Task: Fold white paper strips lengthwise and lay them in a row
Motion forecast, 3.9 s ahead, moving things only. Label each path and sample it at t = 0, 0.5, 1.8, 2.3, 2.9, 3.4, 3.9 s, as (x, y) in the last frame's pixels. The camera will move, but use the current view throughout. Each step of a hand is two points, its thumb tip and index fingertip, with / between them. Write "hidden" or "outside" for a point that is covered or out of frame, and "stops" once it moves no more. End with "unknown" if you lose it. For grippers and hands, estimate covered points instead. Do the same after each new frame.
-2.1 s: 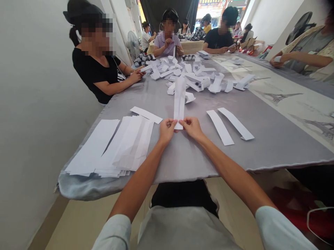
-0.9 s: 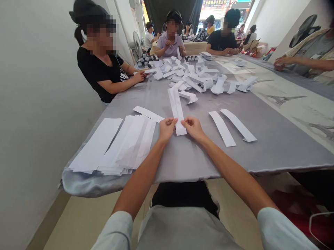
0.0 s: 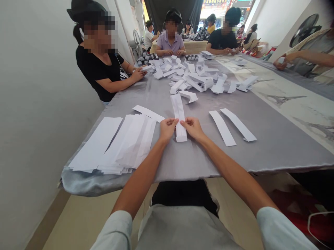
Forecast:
folded white paper strip: (179, 117) (180, 120) (179, 130) (179, 134) (182, 137) (181, 139) (187, 145)
left hand: (181, 118)/(178, 121) (181, 118)/(178, 121) (180, 118)/(178, 121) (181, 118)/(179, 121) (182, 120)/(181, 122) (182, 119)/(181, 121) (182, 119)/(178, 128)
right hand: (179, 121)/(184, 126) (179, 121)/(183, 125) (180, 120)/(184, 125) (181, 119)/(185, 125) (182, 117)/(187, 125) stops

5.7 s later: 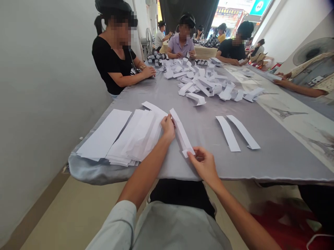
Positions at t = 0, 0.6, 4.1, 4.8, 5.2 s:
folded white paper strip: (182, 133) (181, 100) (167, 100) stops
white paper strip: hidden hidden (167, 113) (189, 129) (190, 123)
left hand: (171, 112)/(171, 119) (184, 123)/(180, 121) unknown
right hand: (189, 151)/(189, 150) (189, 113)/(187, 111) (188, 97)/(189, 99) (204, 106)/(204, 110) (197, 110)/(200, 113)

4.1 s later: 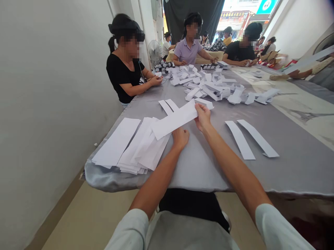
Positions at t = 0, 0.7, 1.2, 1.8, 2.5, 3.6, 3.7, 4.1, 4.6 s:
white paper strip: (175, 120) (198, 135) (198, 129) (200, 128) (184, 119) (209, 125) (211, 127) (212, 129) (209, 123)
right hand: (195, 104)/(197, 105) (212, 112)/(213, 115) (206, 116)/(209, 119) (199, 121)/(201, 123) (192, 128)/(193, 129) (211, 113)/(211, 118) (218, 110)/(216, 114) (222, 110)/(223, 108) (226, 109)/(227, 111)

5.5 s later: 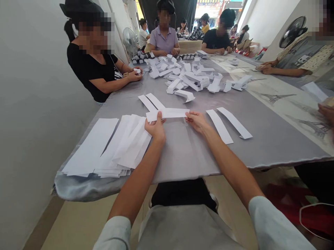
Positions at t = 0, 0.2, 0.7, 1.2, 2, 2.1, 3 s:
white paper strip: (168, 114) (164, 111) (154, 116) (160, 117) (177, 106) (175, 108) (161, 102)
left hand: (159, 111)/(154, 113) (158, 110)/(150, 111) (172, 114)/(169, 113) (161, 111)/(161, 113) (164, 112)/(166, 116) (171, 114)/(173, 119) (173, 117)/(175, 122)
right hand: (184, 113)/(188, 113) (182, 113)/(186, 112) (172, 118)/(178, 119) (178, 118)/(184, 118) (190, 112)/(195, 109) (188, 112)/(190, 111) (169, 111)/(168, 110)

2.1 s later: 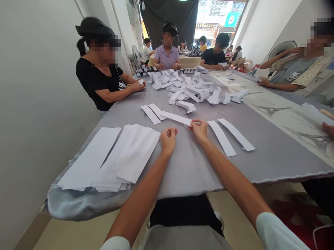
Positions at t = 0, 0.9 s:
white paper strip: (177, 119) (164, 113)
right hand: (190, 123)/(192, 122) (171, 121)/(171, 120)

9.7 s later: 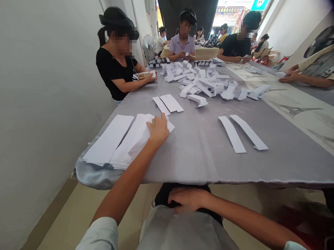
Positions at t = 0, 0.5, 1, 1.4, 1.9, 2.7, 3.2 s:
white paper sheet: (149, 138) (177, 131) (190, 130) (186, 127) (188, 121) (188, 119) (190, 117)
left hand: (163, 130)/(165, 119) (177, 113)/(174, 107) (187, 122)/(183, 122) (179, 117)/(174, 118) (193, 123)/(182, 121) (189, 124)/(184, 120) (190, 126)/(188, 122)
right hand: (175, 216)/(169, 207) (190, 121)/(191, 121) (195, 123)/(197, 119) (189, 126)/(192, 120) (197, 120)/(199, 120) (193, 123)/(194, 122) (191, 125)/(193, 122)

